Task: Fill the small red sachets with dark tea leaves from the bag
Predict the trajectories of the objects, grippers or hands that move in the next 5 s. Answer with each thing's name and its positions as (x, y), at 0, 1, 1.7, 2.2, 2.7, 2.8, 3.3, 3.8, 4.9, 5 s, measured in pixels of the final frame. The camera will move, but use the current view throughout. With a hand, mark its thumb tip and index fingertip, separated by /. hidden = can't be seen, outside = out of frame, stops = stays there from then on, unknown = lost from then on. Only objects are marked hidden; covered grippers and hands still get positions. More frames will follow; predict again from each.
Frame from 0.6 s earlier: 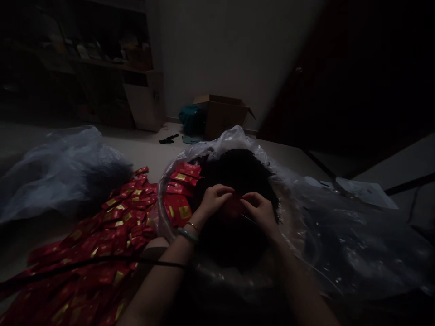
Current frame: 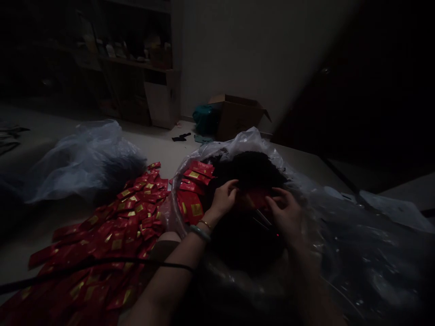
small red sachet: hidden (190, 200) (232, 211) (241, 212) (249, 208) (250, 204) (256, 202) (249, 207) (233, 197) (230, 194)
left hand: (235, 192)/(240, 184) (193, 194)/(192, 191) (236, 202)/(236, 196) (242, 205)/(243, 205) (242, 206)/(247, 204) (241, 203)/(245, 192) (245, 211)/(249, 194) (243, 211)/(249, 197) (229, 200)/(235, 185) (230, 197)/(232, 181)
right hand: (264, 195)/(271, 189) (237, 209)/(233, 203) (236, 209)/(232, 196) (254, 198)/(252, 194) (250, 203)/(249, 206) (253, 203)/(251, 204) (254, 202)/(250, 199) (256, 197)/(242, 201) (282, 194)/(259, 204) (260, 215)/(259, 227)

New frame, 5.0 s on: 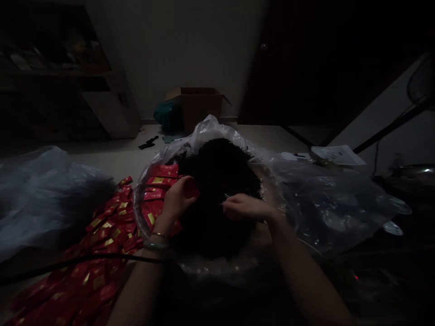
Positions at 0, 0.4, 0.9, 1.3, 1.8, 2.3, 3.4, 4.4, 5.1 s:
small red sachet: (193, 191) (196, 191) (185, 196) (195, 201) (201, 203) (199, 199) (199, 197) (182, 191) (192, 192)
left hand: (194, 194)/(192, 178) (199, 197)/(196, 180) (178, 195)/(185, 191) (186, 197)/(191, 202) (204, 211)/(203, 204) (195, 205)/(200, 206) (195, 197)/(200, 194) (172, 186)/(175, 183) (188, 191)/(194, 185)
right hand: (220, 203)/(223, 213) (217, 203)/(222, 185) (200, 226)/(192, 204) (207, 207)/(202, 197) (212, 180)/(213, 176) (196, 186)/(198, 185) (206, 201)/(206, 203) (202, 219)/(193, 200) (203, 178)/(200, 176)

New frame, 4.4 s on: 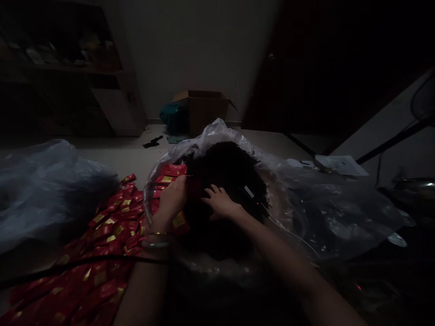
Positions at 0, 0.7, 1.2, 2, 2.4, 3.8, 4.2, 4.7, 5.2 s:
small red sachet: (192, 190) (202, 192) (203, 189) (208, 194) (205, 194) (217, 192) (220, 198) (220, 205) (219, 207)
left hand: (183, 185)/(186, 182) (199, 190)/(205, 185) (200, 191)/(205, 190) (205, 194)/(208, 191) (203, 193)/(208, 192) (221, 196)/(220, 190) (222, 198)/(221, 195) (233, 204)/(226, 198) (231, 204)/(226, 199)
right hand: (210, 220)/(201, 200) (216, 178)/(213, 176) (211, 183)/(203, 181) (210, 193)/(210, 194) (229, 181)/(226, 181) (225, 189)/(225, 189) (222, 194)/(224, 195) (229, 182)/(227, 183) (247, 200)/(249, 195)

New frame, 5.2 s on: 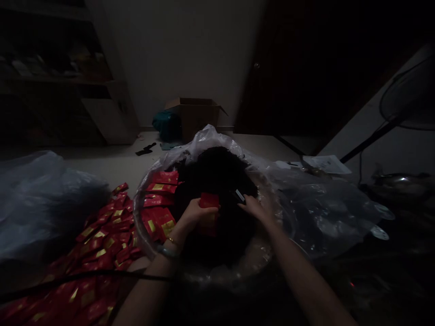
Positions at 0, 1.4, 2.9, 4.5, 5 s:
small red sachet: (209, 213) (210, 217) (210, 217) (222, 209) (209, 202)
black corded handheld heat sealer: (241, 197) (221, 204) (220, 203) hidden hidden
right hand: (239, 204)/(241, 199) (221, 208)/(218, 207) (220, 206)/(216, 204) (227, 191)/(226, 192) (214, 198)/(216, 196)

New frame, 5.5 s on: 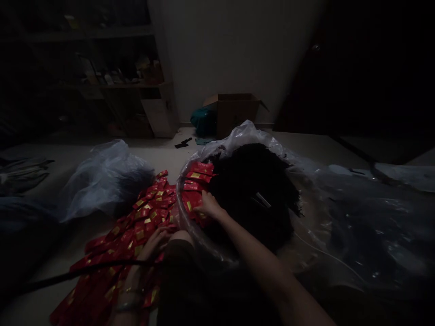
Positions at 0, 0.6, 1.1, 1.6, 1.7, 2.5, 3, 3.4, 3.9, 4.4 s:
small red sachet: (200, 212) (237, 200) (246, 190) (251, 192) (249, 191) (247, 193) (242, 199) (240, 199) (237, 198) (223, 186)
left hand: (168, 226)/(170, 223) (239, 194)/(238, 191) (242, 197)/(243, 184) (240, 200)/(245, 184) (241, 199)/(244, 185) (243, 197)/(243, 188) (240, 206)/(242, 194) (235, 204)/(241, 192) (229, 201)/(235, 193) (225, 191)/(222, 180)
right hand: (196, 208)/(199, 195) (245, 192)/(241, 176) (249, 188)/(249, 194) (247, 191)/(244, 192) (247, 191)/(243, 190) (241, 193)/(240, 197) (242, 187)/(236, 195) (246, 187)/(232, 197) (251, 183)/(233, 197) (257, 206)/(256, 201)

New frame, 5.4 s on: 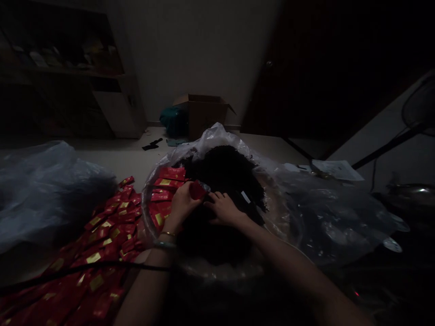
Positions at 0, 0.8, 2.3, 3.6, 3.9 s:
small red sachet: (197, 191) (204, 194) (200, 192) (202, 194) (209, 190)
left hand: (202, 196)/(197, 186) (207, 201)/(206, 190) (207, 197)/(199, 187) (209, 199)/(202, 191) (210, 204)/(204, 192)
right hand: (210, 222)/(205, 205) (211, 185)/(208, 179) (220, 198)/(221, 184) (207, 197)/(206, 193) (215, 186)/(214, 188)

